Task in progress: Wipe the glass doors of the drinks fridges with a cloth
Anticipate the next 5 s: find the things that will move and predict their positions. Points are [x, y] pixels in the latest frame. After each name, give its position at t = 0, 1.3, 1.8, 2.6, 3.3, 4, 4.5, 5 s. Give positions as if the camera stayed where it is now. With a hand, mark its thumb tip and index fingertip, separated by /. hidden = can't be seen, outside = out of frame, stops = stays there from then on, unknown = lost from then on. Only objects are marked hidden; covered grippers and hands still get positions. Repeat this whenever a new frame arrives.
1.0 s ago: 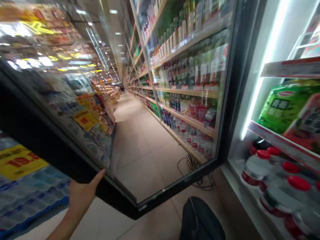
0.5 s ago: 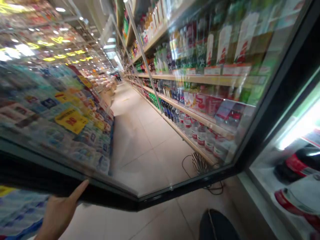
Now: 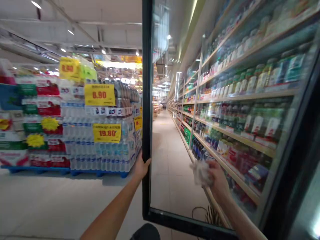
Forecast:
crumpled whitish cloth: hidden [174, 186] [169, 137] [200, 149] [206, 157] [246, 163] [189, 164] [162, 187]
left hand: [150, 157]/[146, 150] [178, 180]/[178, 180] [164, 151]/[161, 137] [177, 166]/[177, 152] [180, 172]/[181, 158] [182, 175]/[183, 161] [167, 179]/[168, 164] [149, 195]/[153, 179]

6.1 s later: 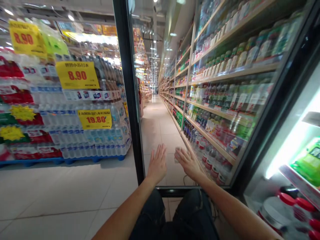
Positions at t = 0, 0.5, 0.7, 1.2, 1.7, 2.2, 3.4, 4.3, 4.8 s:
crumpled whitish cloth: [179, 155] [192, 137] [194, 145] [211, 138] [232, 128] [247, 124] [181, 111] [147, 114] [149, 107]
left hand: [163, 162]/[167, 149] [173, 157]/[177, 144] [177, 155]/[182, 143] [187, 152]/[191, 141] [193, 148]/[198, 138] [190, 140]/[195, 130] [158, 132]/[157, 119] [138, 131]/[135, 117] [139, 134]/[136, 119]
right hand: [182, 155]/[174, 149] [191, 147]/[185, 139] [196, 149]/[189, 141] [210, 144]/[206, 134] [229, 139]/[231, 128] [244, 128]/[249, 117] [184, 118]/[181, 108] [149, 117]/[141, 113] [149, 121]/[143, 117]

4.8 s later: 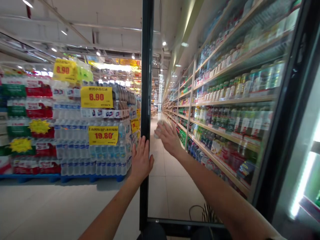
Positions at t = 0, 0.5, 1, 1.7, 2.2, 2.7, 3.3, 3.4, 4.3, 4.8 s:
crumpled whitish cloth: [160, 129] [178, 131] [195, 132] [212, 136] [248, 141] [227, 147] [201, 145] [195, 142] [157, 166] [181, 175]
left hand: [150, 154]/[149, 140] [163, 148]/[164, 134] [174, 147]/[174, 134] [181, 148]/[177, 135] [183, 151]/[179, 137] [181, 162]/[181, 148] [172, 169]/[175, 156] [166, 170]/[169, 157] [150, 185]/[152, 169] [164, 183]/[166, 168]
right hand: [160, 142]/[154, 137] [180, 136]/[174, 130] [196, 137]/[189, 131] [215, 140]/[208, 133] [238, 145]/[239, 133] [225, 156]/[224, 146] [197, 152]/[194, 143] [193, 154]/[188, 145] [156, 177]/[151, 170] [183, 177]/[174, 170]

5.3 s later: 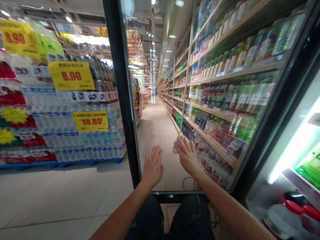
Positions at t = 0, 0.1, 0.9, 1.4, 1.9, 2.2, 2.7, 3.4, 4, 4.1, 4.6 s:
crumpled whitish cloth: [180, 143] [181, 144] [202, 141] [226, 142] [231, 140] [207, 139] [228, 134] [223, 122] [238, 115] [240, 114] [228, 109]
left hand: [160, 164]/[162, 150] [162, 164]/[164, 150] [175, 157]/[178, 142] [175, 157]/[178, 144] [176, 157]/[179, 144] [176, 157]/[179, 144] [177, 157]/[180, 145] [169, 142]/[170, 130] [166, 141]/[168, 129] [165, 139]/[166, 126] [164, 139]/[164, 125]
right hand: [181, 154]/[173, 147] [183, 154]/[176, 146] [199, 146]/[196, 136] [216, 143]/[223, 134] [221, 143]/[229, 134] [208, 144]/[210, 134] [225, 139]/[230, 129] [220, 129]/[220, 118] [231, 119]/[237, 107] [234, 116]/[242, 104] [220, 115]/[225, 102]

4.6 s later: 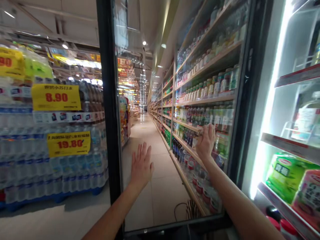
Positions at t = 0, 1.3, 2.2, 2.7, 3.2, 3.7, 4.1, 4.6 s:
crumpled whitish cloth: [204, 131] [145, 146] [135, 148] [162, 158] [171, 167] [187, 165] [217, 164] [218, 159]
left hand: [150, 162]/[150, 147] [133, 168]/[132, 151] [123, 171]/[121, 154] [136, 176]/[139, 159] [149, 177]/[153, 161] [164, 180]/[168, 166] [168, 181]/[170, 167] [164, 187]/[167, 172]
right hand: [199, 136]/[200, 125] [148, 153]/[140, 145] [137, 155]/[129, 149] [165, 162]/[157, 156] [173, 171]/[165, 162] [188, 169]/[183, 159] [211, 168]/[214, 158] [215, 166]/[217, 154]

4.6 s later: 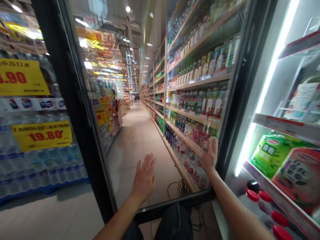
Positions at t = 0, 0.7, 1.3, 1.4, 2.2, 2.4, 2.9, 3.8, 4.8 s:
crumpled whitish cloth: [209, 143] [194, 143] [163, 145] [150, 154] [117, 158] [119, 171] [157, 146] [129, 123] [135, 115]
left hand: [152, 174]/[156, 159] [145, 175]/[147, 159] [130, 176]/[130, 160] [128, 177]/[128, 160] [100, 191]/[98, 173] [105, 191]/[105, 173] [131, 178]/[133, 161] [138, 128]/[135, 120] [135, 122]/[140, 115]
right hand: [205, 150]/[207, 138] [189, 150]/[191, 139] [164, 154]/[160, 142] [153, 159]/[146, 150] [116, 170]/[108, 163] [119, 179]/[112, 172] [157, 156]/[150, 148] [169, 137]/[170, 125] [169, 138]/[167, 127]

